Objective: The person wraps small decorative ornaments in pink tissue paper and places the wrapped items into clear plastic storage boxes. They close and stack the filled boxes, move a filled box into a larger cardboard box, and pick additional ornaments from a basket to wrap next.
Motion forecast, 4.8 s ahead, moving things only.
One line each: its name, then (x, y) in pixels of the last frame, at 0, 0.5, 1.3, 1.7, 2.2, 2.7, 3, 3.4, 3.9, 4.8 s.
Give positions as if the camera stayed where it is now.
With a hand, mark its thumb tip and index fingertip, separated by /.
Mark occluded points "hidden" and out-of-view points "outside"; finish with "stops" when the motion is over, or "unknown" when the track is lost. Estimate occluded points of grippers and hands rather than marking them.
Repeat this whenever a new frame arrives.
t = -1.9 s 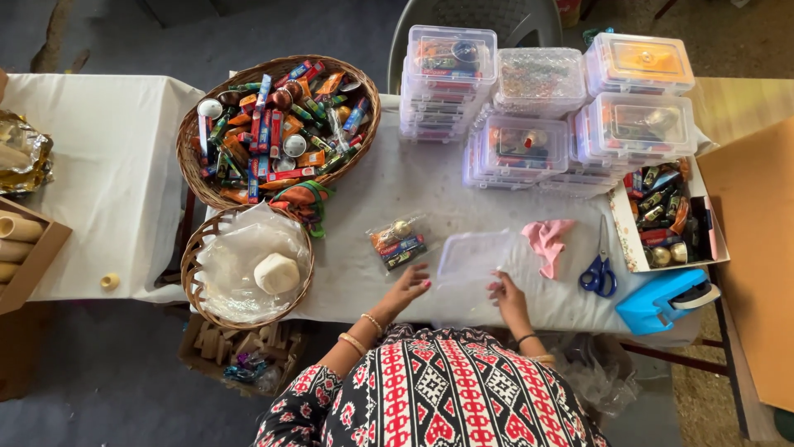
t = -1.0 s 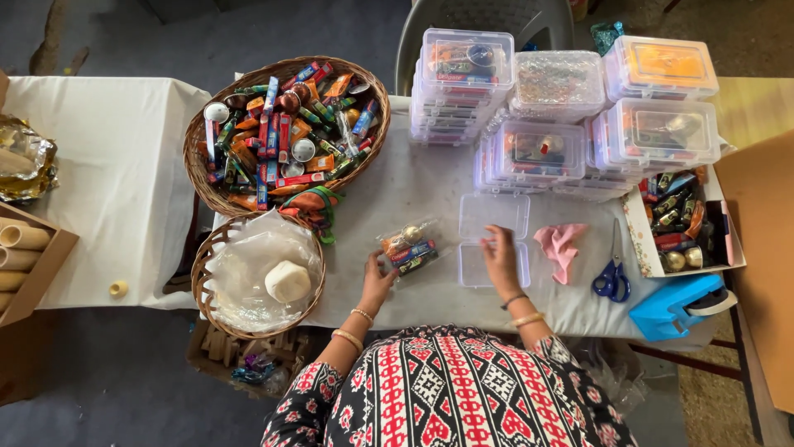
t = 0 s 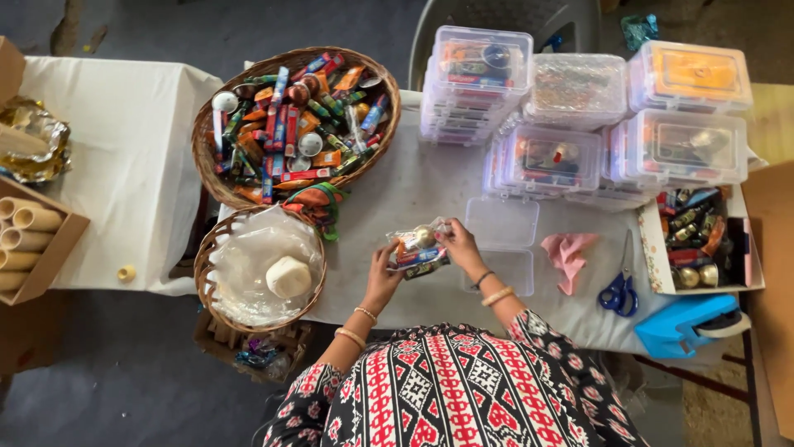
clear plastic hinged box: (501, 258) (501, 258) (494, 258) (491, 260) (492, 260) (492, 260) (493, 260) (495, 260) (494, 259) (488, 271)
clear packet of colorful wrapped items: (418, 251) (494, 267) (494, 270) (492, 273) (493, 273) (493, 273) (493, 272) (494, 272) (492, 273) (484, 272)
left hand: (405, 272)/(399, 241) (472, 284)/(477, 254) (474, 287)/(479, 253) (472, 291)/(475, 251) (473, 292)/(476, 252) (466, 290)/(474, 255) (465, 291)/(475, 254) (467, 290)/(476, 254) (473, 277)/(473, 241) (458, 296)/(469, 262)
right hand: (435, 235)/(443, 225) (515, 261)/(519, 252) (512, 276)/(513, 250) (508, 291)/(501, 251) (508, 293)/(506, 253) (507, 283)/(508, 261) (512, 277)/(507, 259) (511, 275)/(512, 264) (509, 272)/(527, 257) (509, 271)/(517, 255)

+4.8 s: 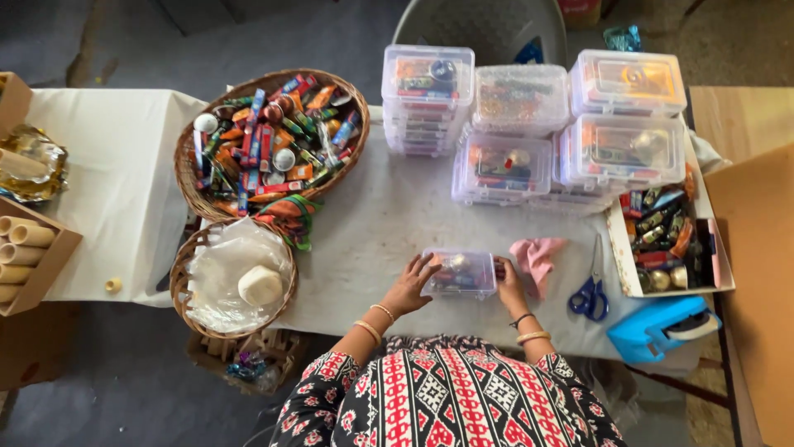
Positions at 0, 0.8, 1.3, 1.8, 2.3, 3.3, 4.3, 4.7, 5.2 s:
clear packet of colorful wrapped items: (457, 274) (452, 274) (454, 274) (437, 267) (441, 270) (452, 275) stops
pink cloth: (537, 261) (537, 261) (543, 259) (458, 272) (446, 262) (513, 274) stops
left hand: (431, 299)/(440, 265) (433, 287)/(419, 257) (430, 288)/(420, 264) stops
right hand: (485, 275)/(493, 258) (479, 289)/(490, 273) (525, 273)/(528, 254) (446, 290)/(443, 277) (432, 274)/(429, 263) (477, 302)/(476, 273) (472, 307)/(478, 276) (475, 302)/(478, 276) (485, 306)/(491, 284)

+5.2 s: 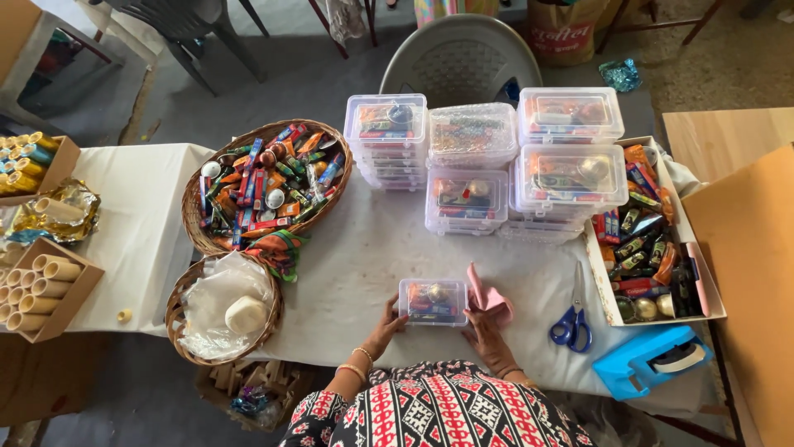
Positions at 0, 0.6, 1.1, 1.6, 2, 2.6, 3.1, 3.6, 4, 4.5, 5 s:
clear plastic hinged box: (433, 302) (428, 304) (430, 305) (431, 304) (429, 304) (434, 242) (464, 187) stops
clear packet of colorful wrapped items: (432, 303) (428, 305) (430, 305) (429, 305) (427, 305) (432, 244) (463, 190) stops
pink cloth: (489, 299) (489, 299) (489, 299) (489, 299) (489, 299) (489, 299) (489, 299) (478, 296) (453, 295) stops
left hand: (407, 317)/(399, 294) (405, 316)/(398, 294) (405, 316)/(397, 295) (405, 317)/(398, 296) (403, 317)/(396, 294) (396, 260)/(392, 236) (433, 205)/(423, 191) (400, 254)/(400, 246) (364, 310)/(368, 305) (354, 308)/(360, 304) (354, 303)/(359, 299)
right hand: (462, 334)/(465, 311) (463, 332)/(463, 311) (464, 333)/(463, 312) (464, 332)/(463, 311) (463, 330)/(464, 308) (465, 332)/(469, 305) (462, 332)/(466, 308) (461, 322)/(460, 310) (498, 237)/(501, 239) (501, 205)/(514, 210) (505, 204)/(515, 212)

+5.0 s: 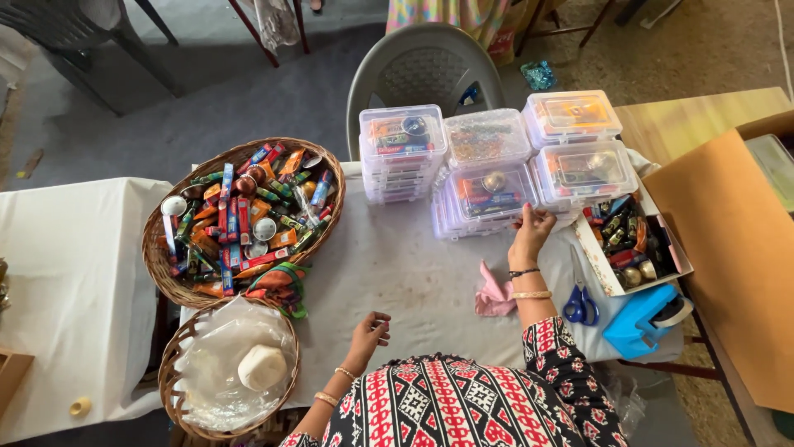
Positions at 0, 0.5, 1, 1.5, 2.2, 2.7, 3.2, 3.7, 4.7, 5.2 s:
left hand: (386, 324)/(389, 319) (385, 326)/(388, 321) (384, 331)/(387, 326) (381, 338)/(384, 332) (379, 341)/(382, 336) (375, 342)/(378, 338) (373, 346)/(375, 341) (372, 350)/(374, 344) (365, 360)/(368, 353) (363, 363)/(365, 356)
right hand: (528, 204)/(537, 210) (514, 222)/(520, 225) (506, 222)/(521, 221) (504, 223)/(507, 220) (491, 224)/(492, 228) (479, 228)/(482, 226) (493, 226)/(501, 225) (492, 221)/(497, 231) (485, 234)/(497, 232) (483, 237)/(490, 235)

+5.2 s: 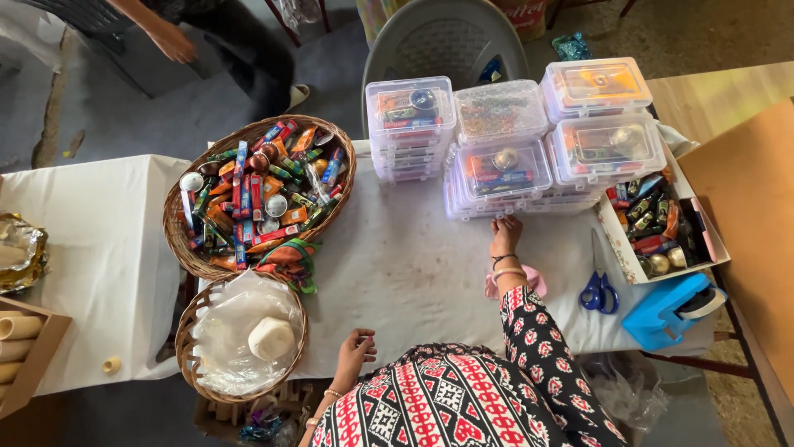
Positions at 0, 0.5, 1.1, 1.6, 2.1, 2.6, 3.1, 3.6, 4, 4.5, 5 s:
left hand: (372, 339)/(374, 333) (372, 347)/(374, 341) (397, 330)/(399, 325) (407, 324)/(409, 320) (470, 247)/(469, 240) (605, 139)/(603, 93) (610, 150)/(608, 100) stops
right hand: (499, 217)/(506, 215) (492, 226)/(503, 222) (620, 190)/(622, 192) (625, 174)/(634, 182) (636, 182)/(641, 185) (595, 190)/(606, 189) (589, 187)/(603, 190) (578, 198)/(587, 198) (570, 198)/(581, 201) (576, 193)/(590, 194) (573, 193)/(589, 195)

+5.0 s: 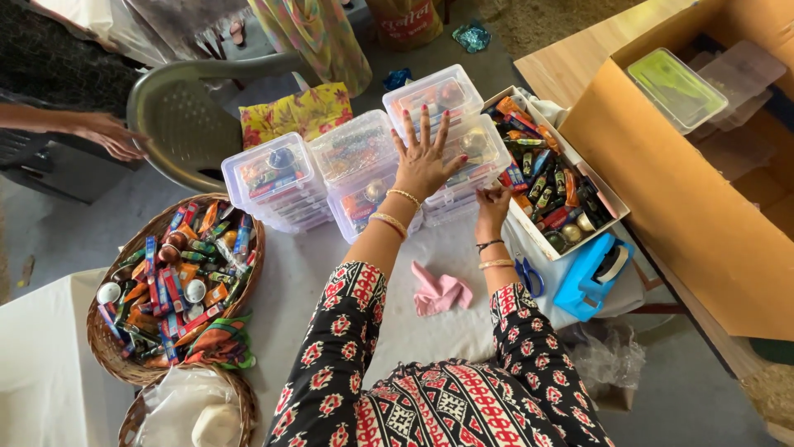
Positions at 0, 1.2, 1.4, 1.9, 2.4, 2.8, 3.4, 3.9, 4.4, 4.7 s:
pink cloth: (440, 292) (440, 292) (440, 292) (440, 292) (440, 292) (429, 297) (425, 299) (427, 294) (429, 293) (408, 299)
slim red wrapped bar: (201, 319) (201, 319) (201, 319) (201, 319) (201, 319) (201, 319) (201, 319) (206, 306) (191, 306) (201, 296)
left hand: (468, 158)/(447, 112) (331, 362)/(326, 350) (313, 384)/(311, 373) (282, 396)/(279, 387) (270, 387)/(268, 380) (255, 371)/(255, 364) (203, 365)/(199, 359) (201, 317)/(195, 306) (198, 310)/(179, 303) (215, 307)/(211, 307)
right hand: (477, 191)/(492, 188) (489, 199)/(498, 201) (480, 209)/(487, 208) (470, 223)/(477, 219) (443, 243)/(447, 236) (428, 308)/(419, 296) (418, 312)/(412, 299) (418, 310)/(417, 291) (421, 307)/(420, 291) (397, 299)/(400, 285)

